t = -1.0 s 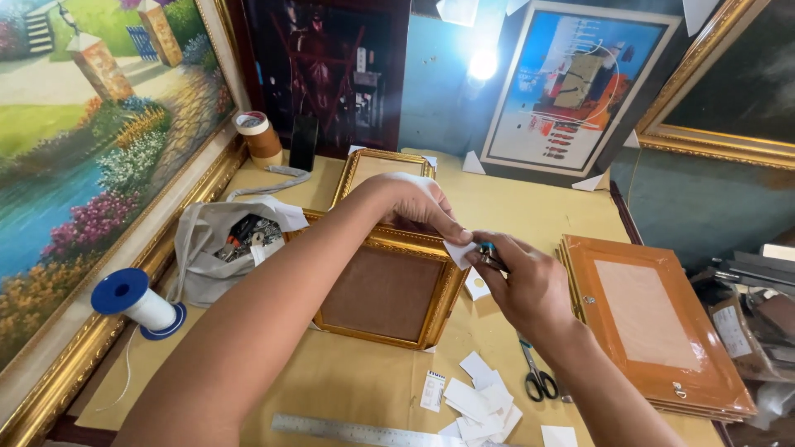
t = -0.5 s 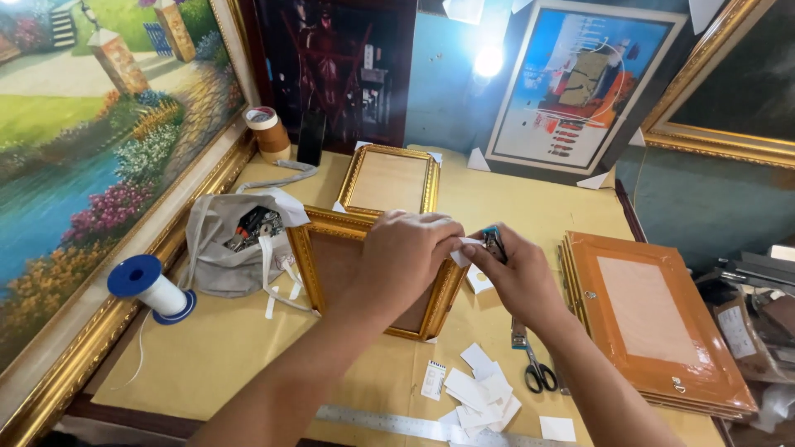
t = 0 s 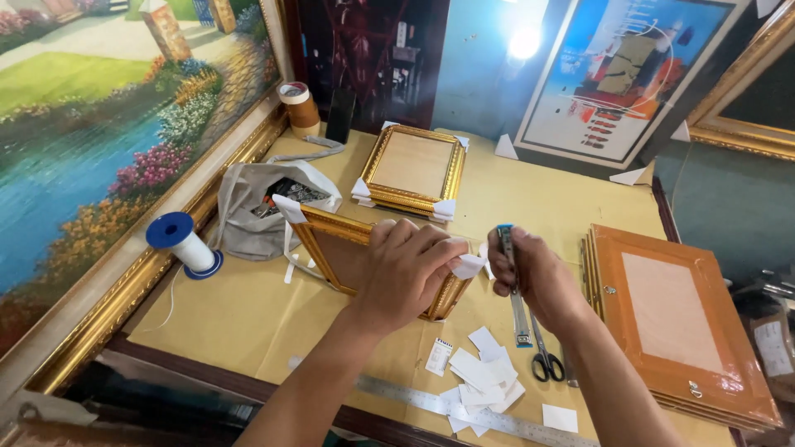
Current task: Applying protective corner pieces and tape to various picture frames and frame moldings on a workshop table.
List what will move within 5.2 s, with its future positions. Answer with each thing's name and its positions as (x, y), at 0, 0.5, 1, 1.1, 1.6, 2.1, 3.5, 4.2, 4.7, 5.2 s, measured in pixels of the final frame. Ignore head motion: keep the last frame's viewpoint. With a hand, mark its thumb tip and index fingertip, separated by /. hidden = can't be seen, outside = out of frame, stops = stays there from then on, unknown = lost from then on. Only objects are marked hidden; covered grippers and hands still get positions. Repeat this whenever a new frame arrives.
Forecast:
gold picture frame: (366, 263) (356, 262) (350, 269) (349, 269) (348, 287) (351, 290) (385, 260) (407, 213) (464, 260) (553, 214)
blue-tipped metal stapler: (513, 283) (473, 254) (449, 276) (446, 279) (439, 294) (443, 304) (491, 298) (517, 374) (514, 369) (511, 363)
white paper corner protector: (468, 266) (453, 275) (444, 295) (443, 298) (439, 318) (442, 317) (490, 256) (512, 143) (561, 203) (616, 153)
left hand: (459, 260)/(462, 252) (461, 272)/(461, 264) (461, 287)/(458, 279) (454, 282)/(458, 281) (452, 305)/(447, 297) (455, 307)/(447, 299) (311, 221)/(326, 205) (343, 207)/(348, 232) (407, 241)/(402, 250) (484, 229)/(474, 227)
right hand: (513, 232)/(488, 248) (464, 291)/(463, 232) (462, 300)/(442, 259) (468, 297)/(446, 265) (458, 310)/(437, 272) (463, 311)/(443, 289) (454, 273)/(459, 273) (480, 317)/(490, 313) (480, 289)/(508, 294) (595, 218)/(616, 215)

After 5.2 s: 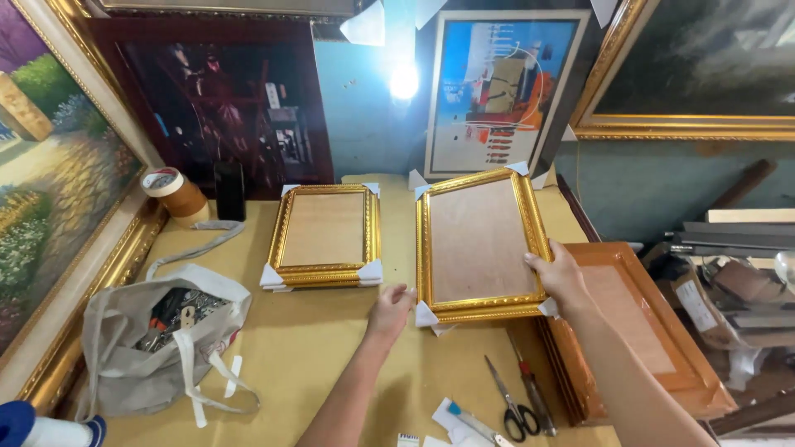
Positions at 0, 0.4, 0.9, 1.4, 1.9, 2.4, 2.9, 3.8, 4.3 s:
gold picture frame: (478, 247) (450, 219) (444, 235) stops
white folded card with round hole: (442, 308) (442, 308) (442, 308) (442, 308) (442, 326) (449, 353) outside hidden hidden
white paper corner protector: (518, 168) (480, 163) (477, 190) stops
left hand: (413, 292)/(403, 287) (423, 250)/(406, 257) (424, 250)/(398, 257) (441, 271)/(415, 254) (444, 349)/(438, 340) (417, 399)/(418, 380) (447, 423)/(450, 404) (589, 365)/(555, 351) (601, 348)/(575, 345)
right hand: (518, 254)/(537, 242) (488, 222)/(496, 218) (489, 242)/(492, 237) (464, 253)/(465, 239) (458, 333)/(450, 330) (455, 381)/(453, 377) (513, 435)/(533, 412) (653, 348)/(651, 334) (717, 343)/(716, 333)

